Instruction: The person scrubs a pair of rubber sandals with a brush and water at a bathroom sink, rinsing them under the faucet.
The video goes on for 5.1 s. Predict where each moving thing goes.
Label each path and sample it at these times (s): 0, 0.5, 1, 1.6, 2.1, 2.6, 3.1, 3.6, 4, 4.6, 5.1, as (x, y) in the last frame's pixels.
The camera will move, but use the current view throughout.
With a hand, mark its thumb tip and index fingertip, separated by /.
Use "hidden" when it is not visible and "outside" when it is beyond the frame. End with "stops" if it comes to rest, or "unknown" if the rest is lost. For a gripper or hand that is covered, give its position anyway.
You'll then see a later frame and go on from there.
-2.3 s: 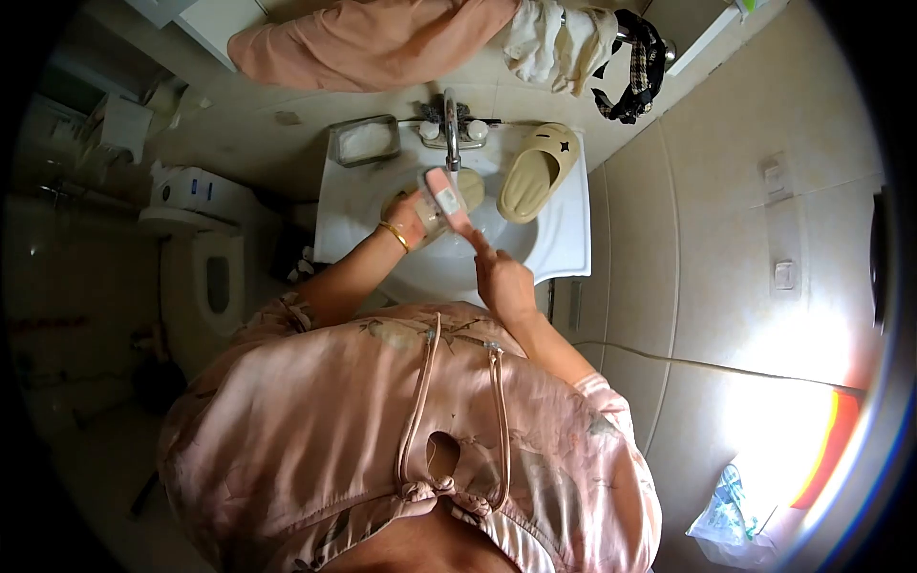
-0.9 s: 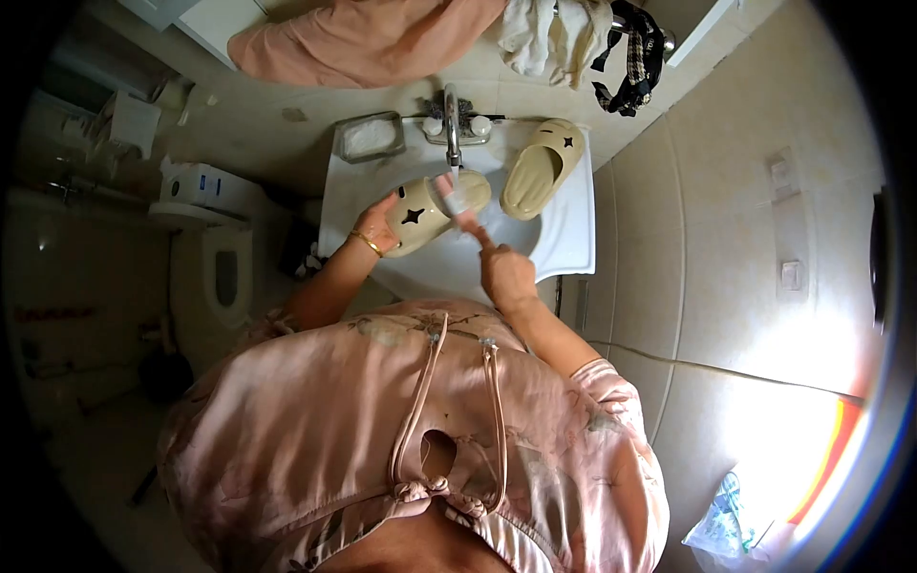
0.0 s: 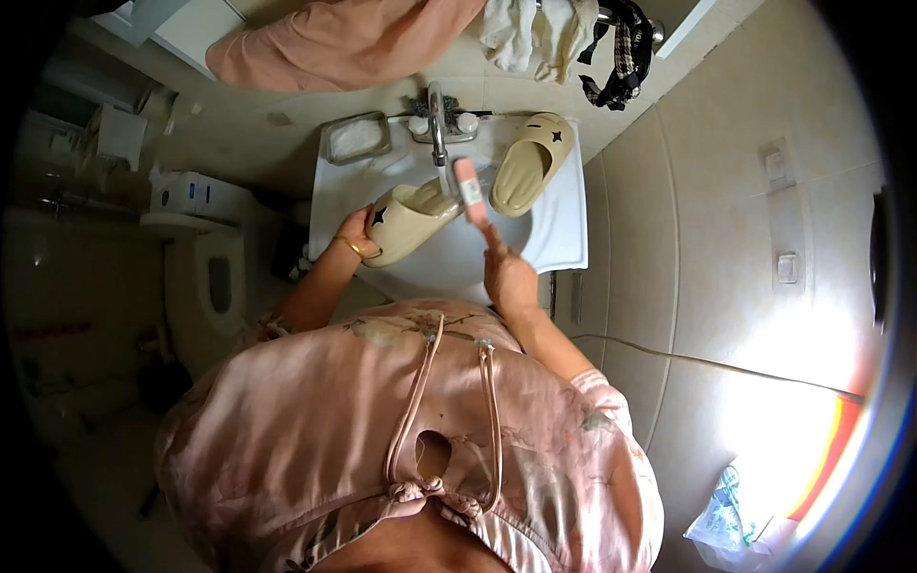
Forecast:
beige rubber sandal: (410, 222) (420, 223) (447, 202) (440, 208) (423, 196) (412, 191) (419, 215) (433, 194) (431, 226) (425, 217) (433, 226)
pink scrub brush: (474, 202) (488, 170) (503, 145) (468, 147) (473, 164) (461, 181) (463, 180) (477, 174) (467, 217) (454, 165) (458, 202)
left hand: (372, 202)/(389, 201) (369, 207)/(386, 206) (408, 175)/(418, 189) (461, 217)/(449, 162) (460, 220)/(451, 181) (455, 189)/(446, 165) (457, 211)/(452, 178) (455, 225)/(468, 173) (455, 201)/(442, 151) (445, 191)/(418, 148) (459, 189)/(438, 147)
right hand: (491, 255)/(493, 228) (485, 202)/(497, 202) (468, 197)/(493, 171) (465, 198)/(483, 176) (485, 210)/(485, 184) (479, 237)/(478, 206) (480, 232)/(480, 204) (491, 209)/(492, 196) (488, 279)/(491, 245) (468, 216)/(468, 186) (477, 262)/(476, 228)

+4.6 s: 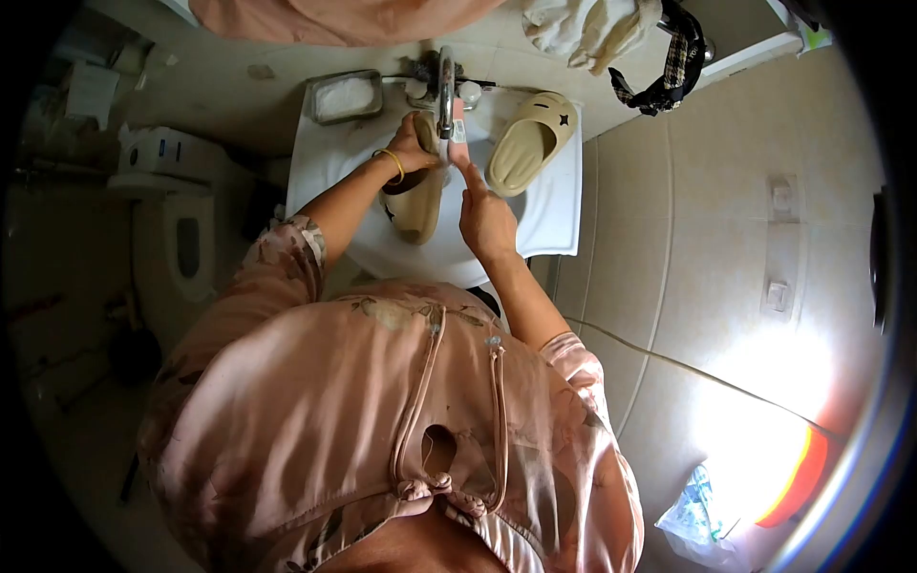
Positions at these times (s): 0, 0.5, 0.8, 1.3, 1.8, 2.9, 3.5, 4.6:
beige rubber sandal: (415, 189) (423, 199) (417, 189) (426, 161) (430, 159) (426, 152) (411, 166) (421, 179)
pink scrub brush: (458, 140) (460, 180) (455, 214) (463, 210) (472, 219) (448, 198) (446, 178) (469, 165)
left hand: (440, 164)/(414, 114) (455, 163)/(435, 115) (433, 162)/(407, 121) (427, 193)/(420, 180) (437, 195)/(432, 185) (434, 194)/(437, 184) (435, 180)/(433, 173) (415, 143)/(430, 151)
right hand: (469, 196)/(471, 164) (475, 246)/(477, 210) (474, 268)/(474, 241) (482, 268)/(483, 233) (499, 272)/(491, 236) (483, 257)/(465, 214) (462, 234)/(459, 197) (478, 222)/(482, 199)

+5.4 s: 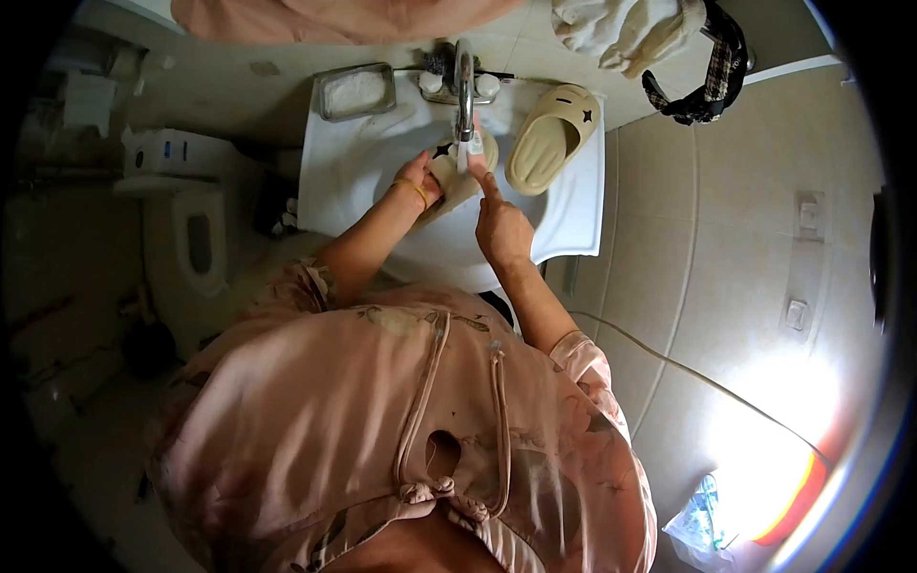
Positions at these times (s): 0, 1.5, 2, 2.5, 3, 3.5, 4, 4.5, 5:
beige rubber sandal: (453, 178) (437, 174) (426, 183) (430, 171) (449, 185) (448, 182) (453, 176) (438, 192) (438, 195)
pink scrub brush: (476, 155) (502, 132) (481, 163) (490, 148) (479, 148) (498, 150) (478, 150) (489, 183) (486, 180)
left hand: (423, 149)/(442, 149) (413, 145)/(432, 148) (392, 158)/(410, 158) (402, 154)/(416, 152) (417, 163)/(424, 161) (411, 153)/(431, 157) (452, 203)/(449, 118) (481, 178)/(469, 131) (475, 185)/(464, 128)
right hand: (486, 208)/(489, 176) (524, 188)/(526, 165) (501, 203)/(499, 198) (514, 208)/(514, 179) (494, 167)/(496, 154) (492, 197)/(515, 183) (476, 187)/(487, 166) (512, 252)/(513, 217) (511, 223)/(513, 190)

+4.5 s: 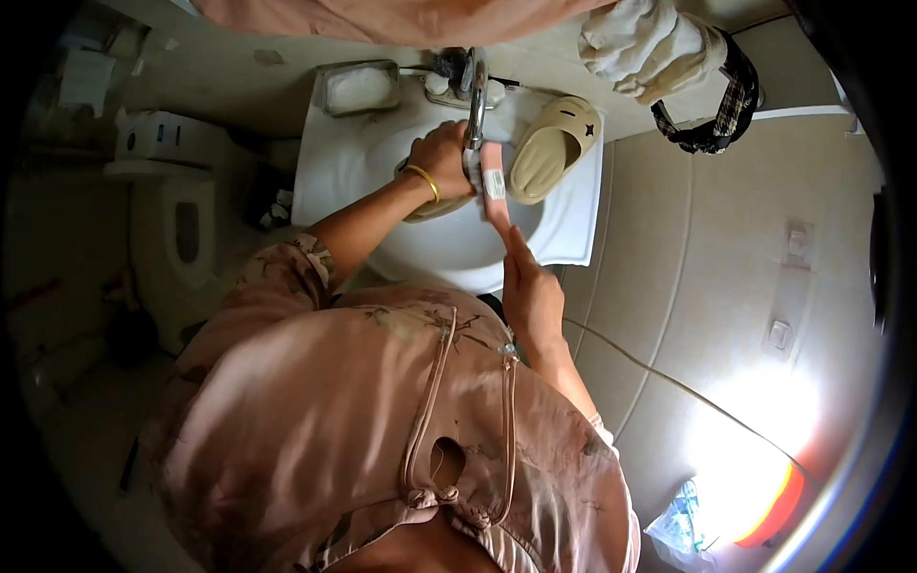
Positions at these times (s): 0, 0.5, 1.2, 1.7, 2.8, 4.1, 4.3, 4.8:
beige rubber sandal: (441, 198) (441, 200) (441, 186) (451, 184) (446, 186) (440, 172) (433, 177) (450, 171)
pink scrub brush: (494, 193) (485, 195) (479, 183) (515, 198) (500, 180) (510, 190) (510, 251) (508, 238)
left hand: (485, 187)/(475, 138) (478, 193)/(471, 135) (467, 157)/(459, 119) (472, 190)/(468, 120) (455, 202)/(462, 119) (450, 127)/(431, 116) (448, 126)/(420, 115) (448, 189)/(438, 133)
right hand: (513, 262)/(515, 228) (515, 234)/(518, 202) (506, 242)/(506, 209) (515, 260)/(520, 237) (512, 194)/(507, 174) (494, 239)/(498, 216) (502, 283)/(506, 262) (505, 274)/(507, 256)

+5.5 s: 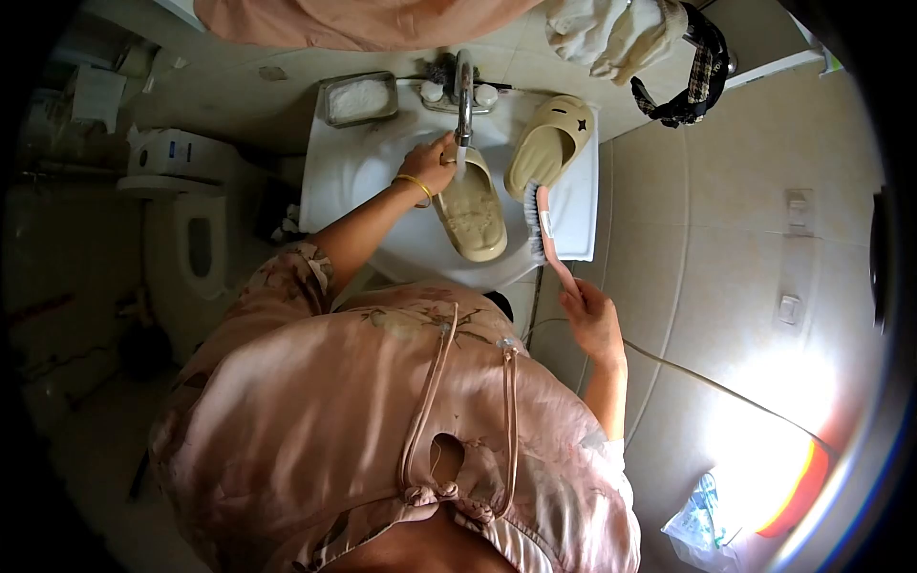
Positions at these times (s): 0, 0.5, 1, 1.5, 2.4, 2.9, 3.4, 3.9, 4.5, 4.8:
beige rubber sandal: (466, 201) (477, 195) (460, 174) (503, 190) (564, 151) stops
beige rubber sandal: (549, 146) (549, 146) (551, 146) (610, 197) (476, 213) (442, 194) (445, 195) (445, 195) (444, 188) (438, 186)
pink scrub brush: (545, 232) (530, 221) (516, 210) (516, 210) hidden hidden (446, 174) (460, 164) (498, 152) (463, 162)
left hand: (450, 165)/(449, 139) (457, 157)/(452, 140) (462, 163)/(456, 122) (502, 157)/(482, 132) (434, 173)/(466, 183) (422, 165)/(436, 170) (465, 189)/(452, 163) (461, 200)/(456, 169) (445, 191)/(447, 160) (438, 178)/(441, 158)
right hand: (565, 297)/(566, 285) (518, 256)/(518, 248) (558, 169)/(569, 176) (641, 208)/(641, 203) (509, 196)/(508, 197) (467, 234)/(473, 205) (511, 253)/(508, 229) (497, 219)/(495, 193) (519, 195)/(518, 176) (495, 224)/(495, 201)

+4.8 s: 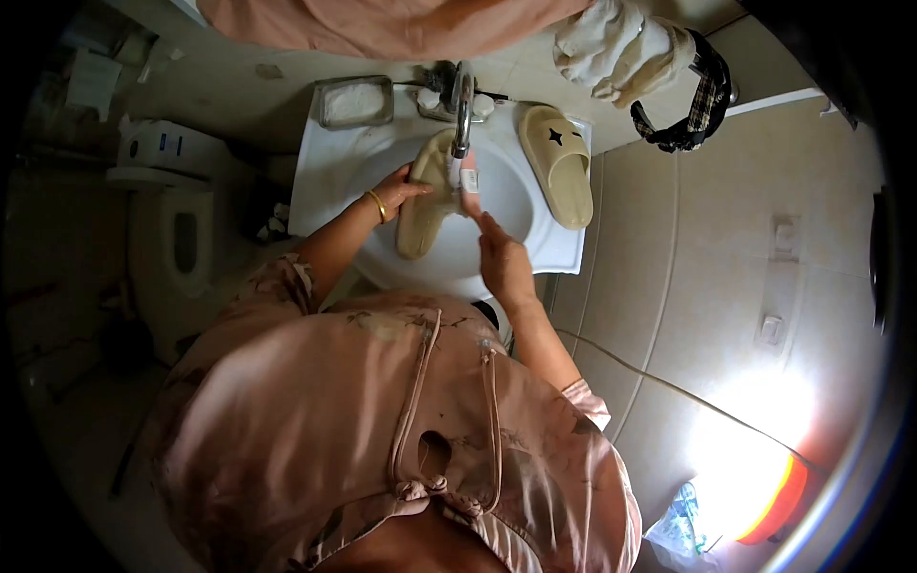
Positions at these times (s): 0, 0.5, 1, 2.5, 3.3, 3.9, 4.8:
beige rubber sandal: (430, 195) (426, 196) (438, 186) (419, 175) (426, 192) (429, 212) (421, 214)
pink scrub brush: (471, 189) (481, 202) (499, 193) (514, 174) (518, 209) (519, 207) (486, 213)
left hand: (431, 188)/(434, 167) (409, 194)/(406, 207) (429, 163)/(441, 169) (459, 207)/(457, 197) (430, 165)/(436, 160) (422, 161)/(437, 163) (432, 177)/(433, 175)
right hand: (487, 237)/(487, 214) (487, 242)/(489, 226) (486, 229)/(486, 205) (491, 222)/(493, 196) (497, 256)/(498, 226) (493, 250)/(497, 223) (471, 254)/(469, 237)

